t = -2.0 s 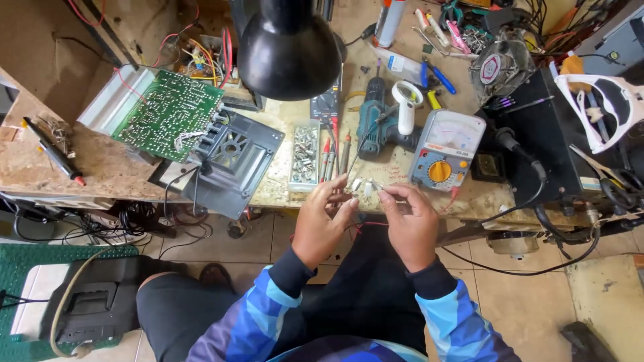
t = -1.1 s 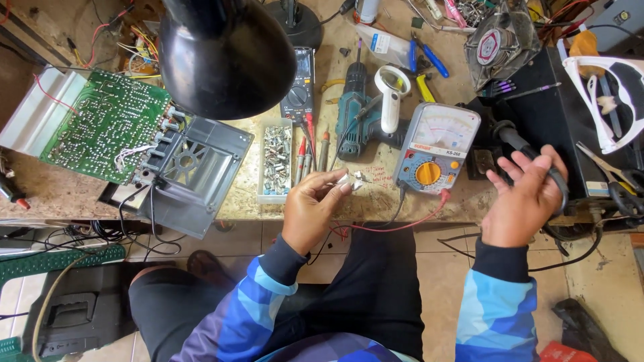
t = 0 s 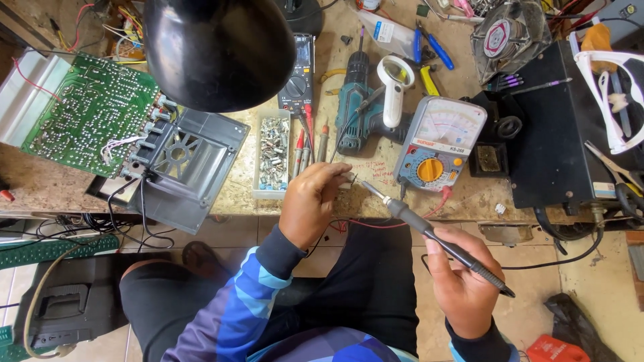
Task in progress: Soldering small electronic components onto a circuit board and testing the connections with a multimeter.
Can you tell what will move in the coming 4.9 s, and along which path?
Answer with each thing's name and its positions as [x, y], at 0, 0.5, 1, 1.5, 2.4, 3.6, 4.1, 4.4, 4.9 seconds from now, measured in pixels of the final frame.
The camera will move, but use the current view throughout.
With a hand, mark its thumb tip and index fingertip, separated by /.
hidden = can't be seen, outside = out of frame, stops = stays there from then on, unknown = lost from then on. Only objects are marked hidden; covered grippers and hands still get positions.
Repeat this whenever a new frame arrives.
soldering iron with gray grip: [417, 222] [414, 222] [420, 216] [425, 214] [427, 209] [411, 218] [409, 218] [409, 217] [405, 221]
left hand: [338, 179]/[348, 168] [338, 177]/[346, 167] [339, 179]/[352, 174] [351, 176]/[361, 174] [360, 166]/[366, 165] [351, 192]/[351, 173] [356, 187]/[354, 173] [353, 192]/[355, 176] [357, 193]/[353, 181]
right hand: [431, 245]/[438, 230] [425, 244]/[431, 231] [439, 236]/[441, 221] [446, 233]/[448, 220] [441, 221]/[441, 210] [421, 230]/[426, 222] [418, 230]/[424, 222] [421, 232]/[428, 223] [413, 234]/[423, 225]

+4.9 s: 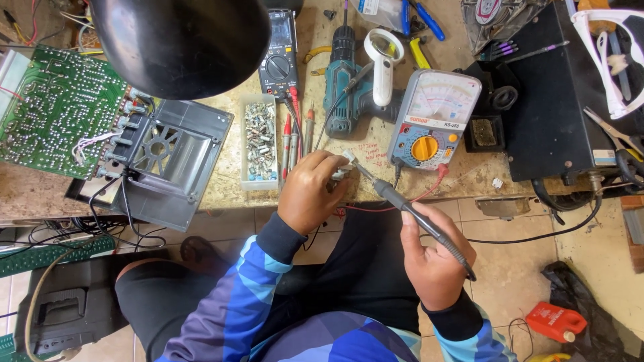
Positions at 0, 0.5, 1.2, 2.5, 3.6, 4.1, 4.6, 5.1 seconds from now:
soldering iron with gray grip: [399, 203] [398, 204] [393, 204] [399, 204] [400, 203] [393, 207] [400, 197] [416, 202]
left hand: [349, 177]/[344, 164] [347, 179]/[347, 167] [341, 176]/[343, 164] [343, 181]/[345, 176] [344, 179]/[338, 173] [339, 184]/[345, 184] [342, 181]/[335, 180] [338, 177]/[331, 168]
right hand: [409, 216]/[418, 206] [407, 219]/[418, 208] [399, 220]/[410, 208] [405, 218]/[415, 210] [406, 219]/[417, 208] [402, 221]/[411, 210] [407, 206]/[416, 198] [427, 220]/[439, 209]

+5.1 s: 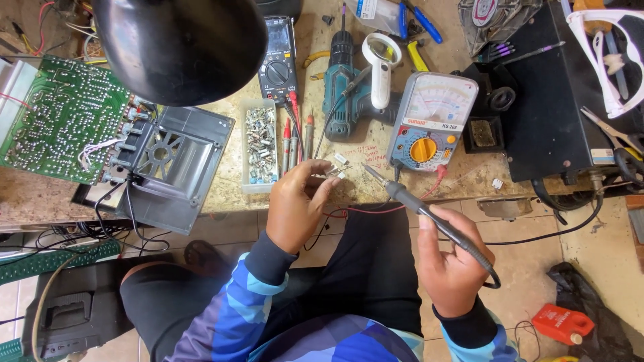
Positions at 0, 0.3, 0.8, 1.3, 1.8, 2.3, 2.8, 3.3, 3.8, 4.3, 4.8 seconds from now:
soldering iron with gray grip: [414, 203] [418, 204] [402, 213] [399, 215] [395, 211] [391, 208] [393, 210] [388, 221] [391, 219] [399, 216] [389, 220]
white ceramic resistor: [334, 174] [334, 175] [335, 182] [324, 182] [325, 182] [326, 183] [330, 185] [334, 182] [335, 184] [333, 184] [329, 188]
left hand: [337, 179]/[330, 170] [340, 186]/[327, 172] [333, 181]/[332, 177] [324, 187]/[331, 164] [315, 188]/[330, 170] [318, 190]/[331, 167] [328, 186]/[333, 177] [330, 188]/[333, 181] [330, 188]/[337, 182] [333, 188]/[337, 185] [339, 194]/[332, 183]
right hand: [425, 220]/[437, 209] [431, 222]/[442, 213] [415, 229]/[423, 218] [412, 230]/[419, 221] [409, 227]/[417, 215] [404, 222]/[412, 211] [408, 224]/[413, 214] [398, 238]/[407, 229] [404, 238]/[415, 226] [415, 229]/[418, 221] [402, 239]/[410, 231]

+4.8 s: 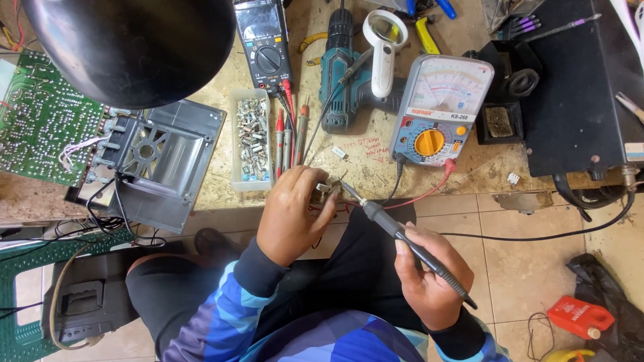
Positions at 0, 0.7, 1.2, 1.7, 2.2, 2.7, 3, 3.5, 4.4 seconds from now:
soldering iron with gray grip: [387, 222] [382, 228] [385, 214] [373, 226] [376, 220] [396, 213] [397, 211] [399, 205] [401, 202]
white ceramic resistor: [323, 187] [325, 176] [326, 168] [324, 162] [320, 161] [322, 163] [325, 164] hidden hidden
left hand: [333, 193]/[325, 182] [332, 180]/[327, 187] [322, 168]/[321, 168] [315, 166]/[319, 164] [312, 164]/[317, 161] [313, 165]/[319, 158] [313, 165]/[322, 159] [314, 172]/[330, 165] [323, 170]/[332, 167]
right hand: [401, 243]/[410, 235] [392, 250]/[397, 239] [400, 237]/[410, 227] [380, 257]/[387, 251] [388, 252]/[394, 245] [411, 239]/[423, 227] [415, 235]/[425, 223] [418, 220]/[418, 216] [423, 210]/[421, 207]

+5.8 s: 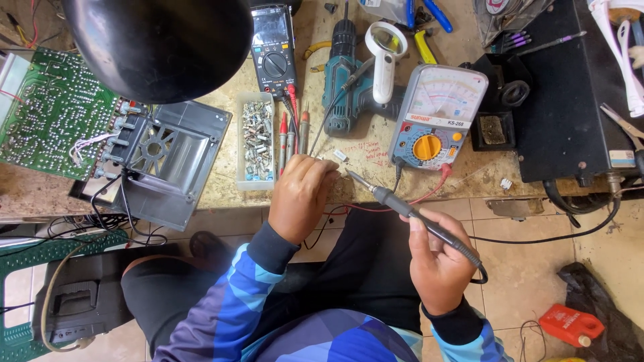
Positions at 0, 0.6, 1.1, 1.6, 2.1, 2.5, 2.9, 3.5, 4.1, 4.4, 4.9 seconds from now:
soldering iron with gray grip: [401, 206] [408, 210] [403, 204] [399, 202] [393, 201] [547, 217] [567, 192] [565, 200] [535, 123] [523, 107] [498, 115]
white ceramic resistor: hidden [340, 162] [339, 161] [340, 161] [337, 160] [335, 150] [335, 159] [297, 190] [313, 172] [297, 169] [285, 180]
left hand: [333, 171]/[333, 169] [342, 162]/[334, 167] [340, 161]/[334, 165] [341, 163]/[334, 165] [337, 163]/[332, 164] [329, 154]/[326, 154] [332, 168]/[321, 159] [297, 197]/[287, 189] [311, 181]/[301, 168] [294, 179]/[291, 170] [279, 188]/[281, 179]
right hand: [418, 221]/[417, 213] [424, 230]/[432, 221] [420, 225]/[424, 217] [416, 222]/[422, 215] [408, 224]/[420, 214] [564, 258]/[581, 254] [576, 210]/[588, 207] [579, 216]/[588, 214] [543, 139]/[553, 130] [531, 120]/[540, 104] [425, 202]/[430, 193]

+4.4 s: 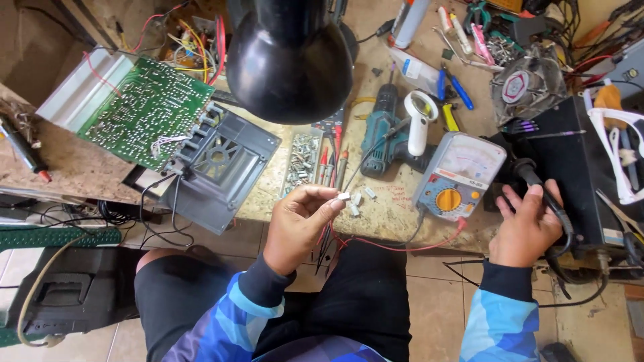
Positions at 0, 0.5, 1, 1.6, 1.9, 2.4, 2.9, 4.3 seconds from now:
soldering iron with gray grip: [532, 180] [519, 182] [519, 182] [519, 182] hidden hidden hidden hidden
white ceramic resistor: [343, 196] [331, 204] [313, 231] [292, 247] [280, 272] [223, 233] [205, 257] [197, 283]
left hand: [340, 205]/[337, 196] [326, 209]/[327, 203] [303, 229]/[311, 221] [289, 250]/[285, 251] [277, 276]/[286, 267] [215, 236]/[224, 228] [206, 257]/[211, 256] [187, 283]/[184, 281]
right hand: [538, 192]/[545, 180] [449, 245]/[454, 238] [316, 239]/[315, 226] [304, 252]/[303, 238] [289, 275]/[285, 264] [229, 239]/[224, 226] [211, 251]/[208, 251] [210, 275]/[215, 289]

